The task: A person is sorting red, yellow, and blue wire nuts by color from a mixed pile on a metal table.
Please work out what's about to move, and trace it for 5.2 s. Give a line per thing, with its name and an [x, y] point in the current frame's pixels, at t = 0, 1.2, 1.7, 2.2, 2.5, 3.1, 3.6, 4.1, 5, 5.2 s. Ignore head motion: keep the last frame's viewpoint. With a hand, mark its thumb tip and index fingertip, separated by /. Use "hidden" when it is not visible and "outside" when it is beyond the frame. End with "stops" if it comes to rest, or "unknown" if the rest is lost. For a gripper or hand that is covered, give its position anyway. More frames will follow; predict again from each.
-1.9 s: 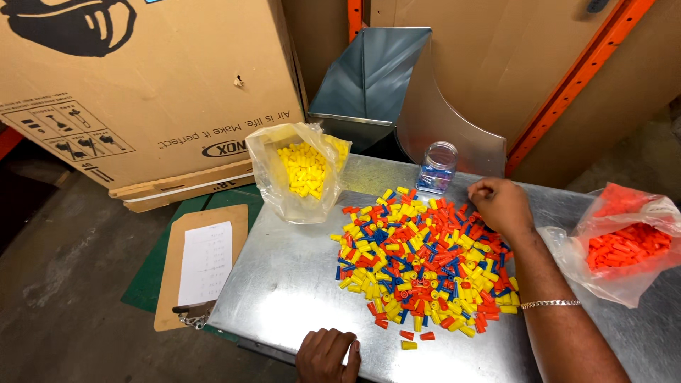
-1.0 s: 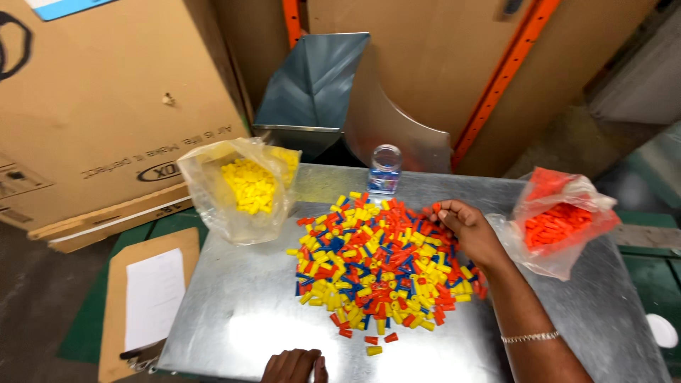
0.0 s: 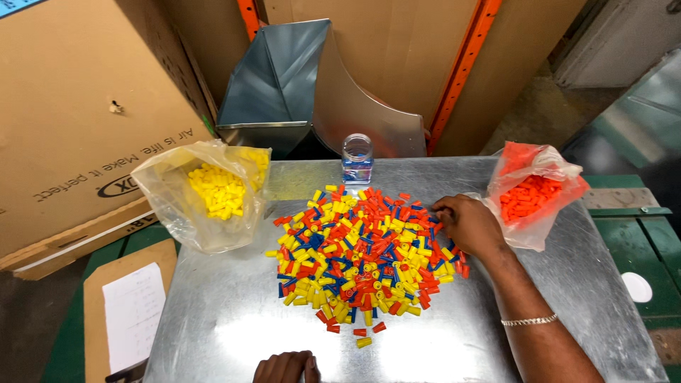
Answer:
red wire nut: hidden [396, 195] [396, 195] [396, 195] [396, 195] [398, 193] [512, 202] hidden hidden hidden
right hand: [439, 212]/[434, 208] [468, 206]/[461, 201] [540, 183]/[546, 201] [551, 198]/[531, 222] [452, 197]/[458, 222] [395, 194]/[393, 192] [514, 206]/[511, 194] [561, 192]/[555, 192] [444, 231]/[444, 224] [442, 222]/[438, 220]

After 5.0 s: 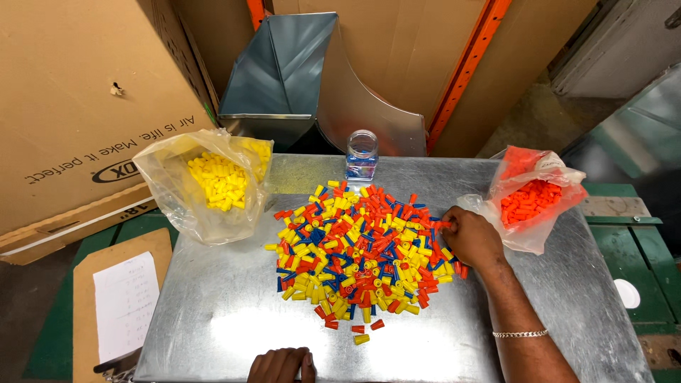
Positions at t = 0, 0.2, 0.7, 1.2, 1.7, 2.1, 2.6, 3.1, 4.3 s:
yellow wire nut: hidden hidden hidden hidden hidden hidden [345, 219] [247, 206] hidden
right hand: [445, 230]/[445, 223] [445, 221]/[440, 219] [516, 210]/[508, 206] [457, 206]/[453, 201] [382, 222]/[367, 208] [361, 230]/[353, 218] [349, 222]/[349, 224] [250, 205]/[252, 204] [409, 184]/[403, 188]

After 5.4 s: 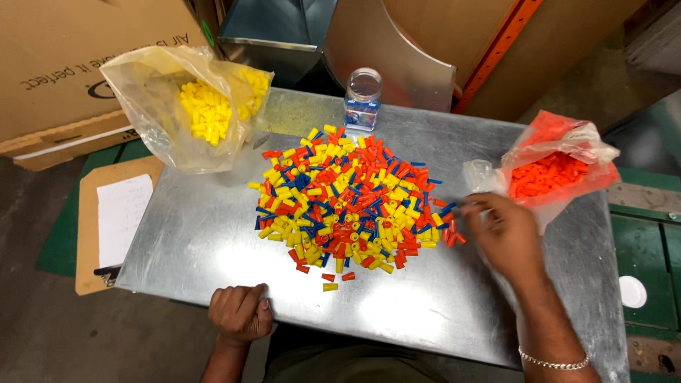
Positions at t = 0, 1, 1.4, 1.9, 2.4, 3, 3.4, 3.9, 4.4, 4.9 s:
yellow wire nut: hidden [407, 205] [340, 178] [194, 145] hidden hidden hidden hidden hidden hidden
red wire nut: hidden hidden hidden hidden hidden hidden hidden [363, 201] [386, 186] hidden
left hand: [263, 299]/[265, 286] [268, 298]/[266, 297] [266, 298]/[263, 301] [245, 297]/[251, 301] [255, 299]/[259, 299] [278, 297]/[278, 297] [300, 303]/[298, 302] [307, 297]/[303, 291] [306, 297]/[301, 292] [308, 297]/[301, 286]
right hand: [465, 210]/[464, 202] [408, 203]/[414, 191] [346, 183]/[334, 161] [199, 138]/[190, 137] [278, 106]/[271, 98] [392, 149]/[384, 150] [369, 187]/[361, 178] [359, 210]/[362, 193] [384, 189]/[388, 183] [562, 183]/[579, 175]

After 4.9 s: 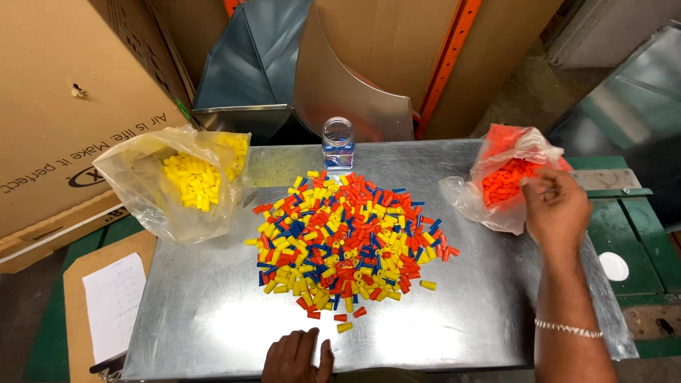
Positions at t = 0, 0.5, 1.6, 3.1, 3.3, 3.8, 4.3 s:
right hand: [527, 184]/[538, 175] [496, 191]/[494, 185] [334, 187]/[324, 178] [300, 189]/[297, 188] [290, 194]/[289, 193] [291, 199]/[288, 191] [322, 189]/[318, 181]

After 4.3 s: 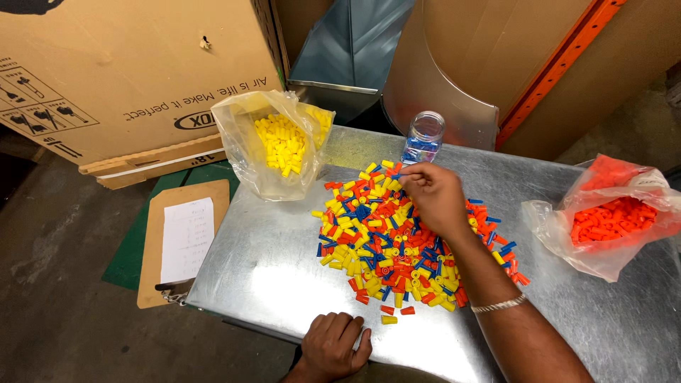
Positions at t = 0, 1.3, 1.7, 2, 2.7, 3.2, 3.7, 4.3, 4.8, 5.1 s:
blue wire nut: hidden hidden hidden hidden [510, 245] [510, 245] [510, 245] [507, 219] [449, 120] hidden
right hand: [402, 179]/[399, 171] [446, 127]/[448, 118] [435, 185]/[439, 170] [435, 185]/[434, 183] [644, 236]/[633, 226] [539, 250]/[529, 245] [530, 249]/[518, 229] [516, 228]/[510, 221] [452, 123]/[450, 118] [467, 134]/[459, 123]

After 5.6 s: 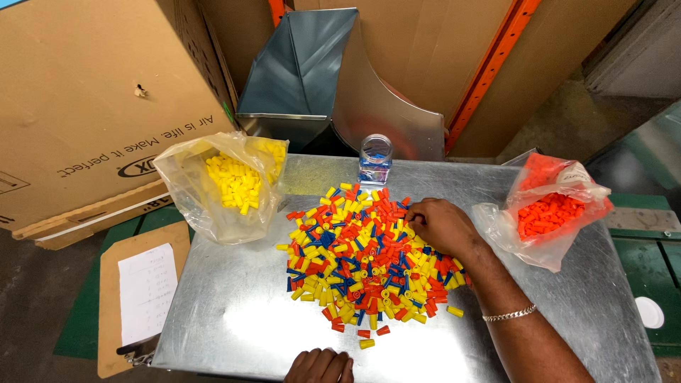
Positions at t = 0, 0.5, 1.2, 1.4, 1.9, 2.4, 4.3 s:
yellow wire nut: hidden [406, 229] [270, 237] hidden hidden hidden hidden
left hand: [351, 360]/[345, 356] [350, 362]/[346, 358] [340, 366]/[335, 370] [336, 363]/[329, 370] [341, 367]/[329, 371] [335, 366]/[326, 371] unknown
right hand: [411, 222]/[408, 221] [403, 236]/[403, 223] [269, 245]/[266, 236] [237, 206]/[243, 177] [353, 180]/[348, 173] [339, 224]/[332, 216] [336, 234]/[333, 225]

